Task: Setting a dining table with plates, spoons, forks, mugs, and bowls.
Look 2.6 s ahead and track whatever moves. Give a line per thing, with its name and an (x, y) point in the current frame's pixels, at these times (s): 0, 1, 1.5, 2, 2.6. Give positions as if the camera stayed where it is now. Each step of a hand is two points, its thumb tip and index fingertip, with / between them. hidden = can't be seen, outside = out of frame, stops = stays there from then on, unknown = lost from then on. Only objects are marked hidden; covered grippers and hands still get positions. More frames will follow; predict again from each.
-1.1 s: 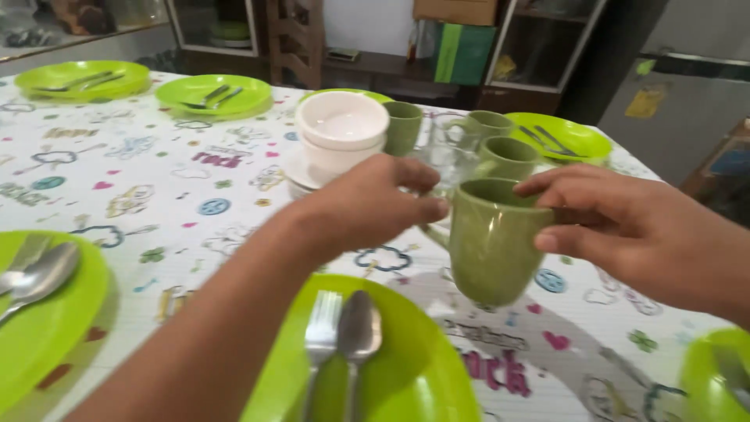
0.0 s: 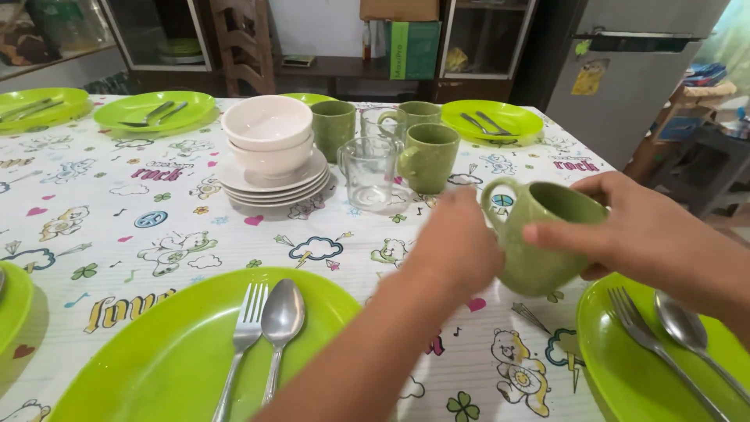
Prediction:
green ceramic mug: (548, 238) (549, 243) (531, 249) (509, 306) (548, 357)
left hand: (501, 235)/(487, 203) (565, 289)/(492, 226) (579, 300)/(468, 243) (532, 268)/(480, 253) (474, 279)/(491, 275)
right hand: (528, 247)/(564, 207) (543, 232)/(565, 221) (523, 214)/(536, 208) (557, 276)/(550, 262) (590, 304)/(528, 288)

